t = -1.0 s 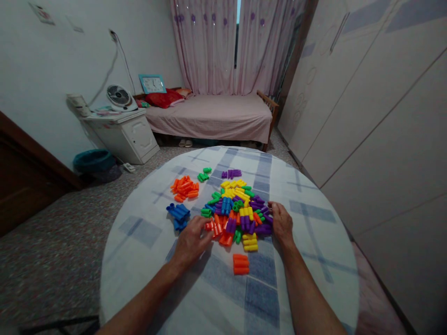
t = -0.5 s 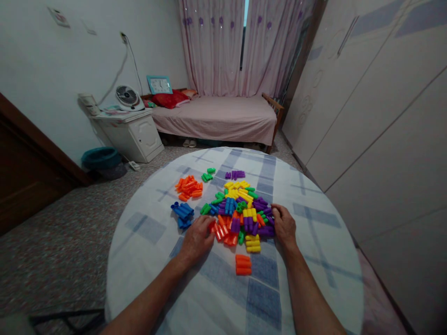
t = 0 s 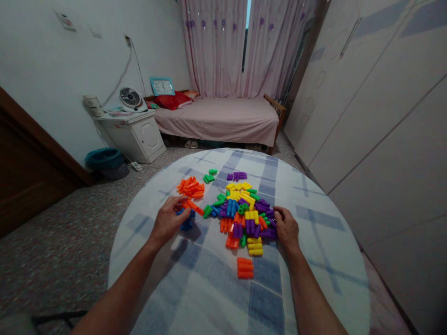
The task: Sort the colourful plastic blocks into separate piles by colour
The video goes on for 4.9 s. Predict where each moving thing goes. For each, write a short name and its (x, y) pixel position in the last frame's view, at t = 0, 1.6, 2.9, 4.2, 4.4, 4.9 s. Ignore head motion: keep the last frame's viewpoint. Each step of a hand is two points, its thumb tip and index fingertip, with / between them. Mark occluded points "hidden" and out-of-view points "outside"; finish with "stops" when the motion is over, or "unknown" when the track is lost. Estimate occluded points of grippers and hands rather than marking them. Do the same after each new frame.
orange plastic block: (193, 207) (179, 190) hidden hidden hidden hidden
orange plastic block: (226, 225) (226, 225) (182, 188) hidden hidden hidden
orange plastic block: (233, 241) (233, 241) (233, 241) (230, 238) (226, 236) (199, 208)
left hand: (189, 209)/(189, 199) (171, 188)/(172, 182) (188, 192)/(190, 191) (234, 242)/(233, 226) (224, 237)/(226, 236) (197, 208)/(198, 205)

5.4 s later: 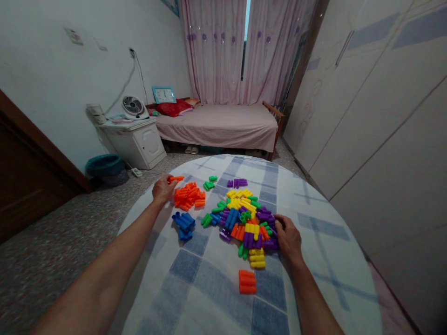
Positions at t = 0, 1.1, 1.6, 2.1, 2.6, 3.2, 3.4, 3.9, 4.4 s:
orange plastic block: (175, 179) (183, 186) (183, 186) hidden hidden hidden hidden hidden hidden
orange three-tube block: (247, 282) (247, 282) (250, 284) (185, 194) hidden hidden hidden hidden hidden
green plastic block: (207, 221) (207, 221) (207, 221) (207, 221) (207, 221) (222, 206) stops
left hand: (176, 181)/(173, 177) (193, 198)/(195, 191) (251, 298)/(252, 283) (191, 198)/(190, 190) (206, 198)/(207, 191) (218, 209)/(220, 205) (216, 207)/(220, 205) stops

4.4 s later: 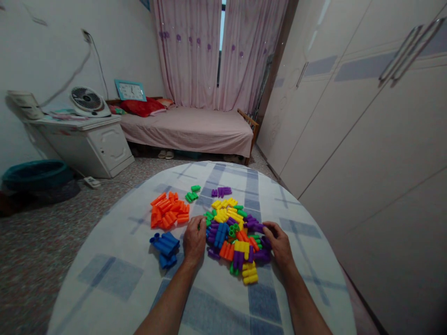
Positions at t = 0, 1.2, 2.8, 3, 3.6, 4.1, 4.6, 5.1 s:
purple plastic block: (257, 227) (232, 195) hidden hidden hidden hidden hidden hidden
purple plastic block: hidden hidden hidden hidden (252, 223) (255, 222) (239, 188) (232, 189)
right hand: (264, 227)/(263, 225) (237, 193)/(235, 191) unknown

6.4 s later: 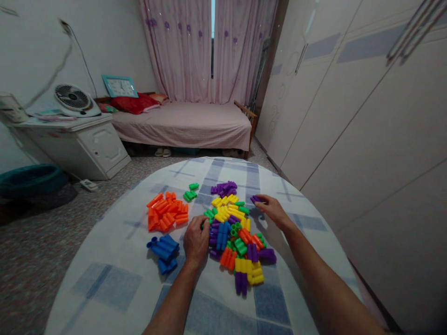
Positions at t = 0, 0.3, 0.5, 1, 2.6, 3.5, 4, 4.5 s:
purple plastic block: (257, 199) (243, 187) (236, 188) (236, 188) (236, 188) hidden hidden hidden
purple plastic block: (267, 255) (267, 255) (267, 255) (267, 255) hidden (241, 188) stops
right hand: (255, 204)/(254, 197) (241, 189)/(242, 186) (239, 190)/(238, 188) (248, 209)/(245, 202) unknown

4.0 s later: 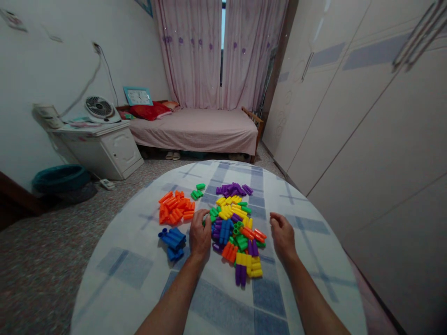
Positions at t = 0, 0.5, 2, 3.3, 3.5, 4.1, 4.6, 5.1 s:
green plastic block: (213, 215) (212, 216) (206, 190) stops
green plastic block: hidden hidden (209, 220) (197, 193) stops
left hand: (208, 216)/(211, 212) (206, 217)/(209, 212) (207, 194)/(208, 191) (198, 189)/(198, 184) (206, 193)/(206, 188) (216, 216)/(220, 207) (218, 217)/(222, 210) (215, 214)/(217, 210)

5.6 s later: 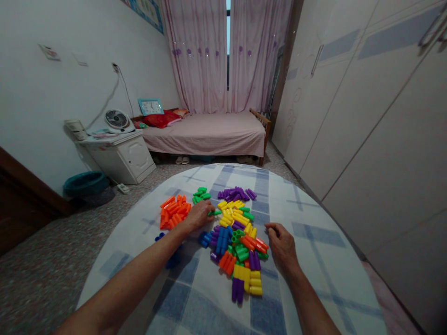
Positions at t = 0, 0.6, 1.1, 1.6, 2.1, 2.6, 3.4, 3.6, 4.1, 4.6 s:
green plastic block: (215, 213) (203, 191) (200, 193) (200, 193) (200, 193) hidden hidden hidden hidden hidden
green plastic block: (249, 216) (249, 216) (249, 216) (251, 214) (239, 202) (207, 194) stops
yellow plastic block: hidden (223, 205) (223, 205) (223, 205) (223, 205) (223, 205) (226, 208) (233, 210) (237, 214) (237, 214)
left hand: (213, 215)/(214, 214) (204, 192)/(205, 191) (249, 219)/(250, 212) (252, 216)/(253, 213) (237, 202)/(240, 196) (205, 193)/(207, 190) (226, 209)/(227, 207) (230, 210)/(230, 208) (227, 212)/(228, 209) (238, 258)/(239, 240)

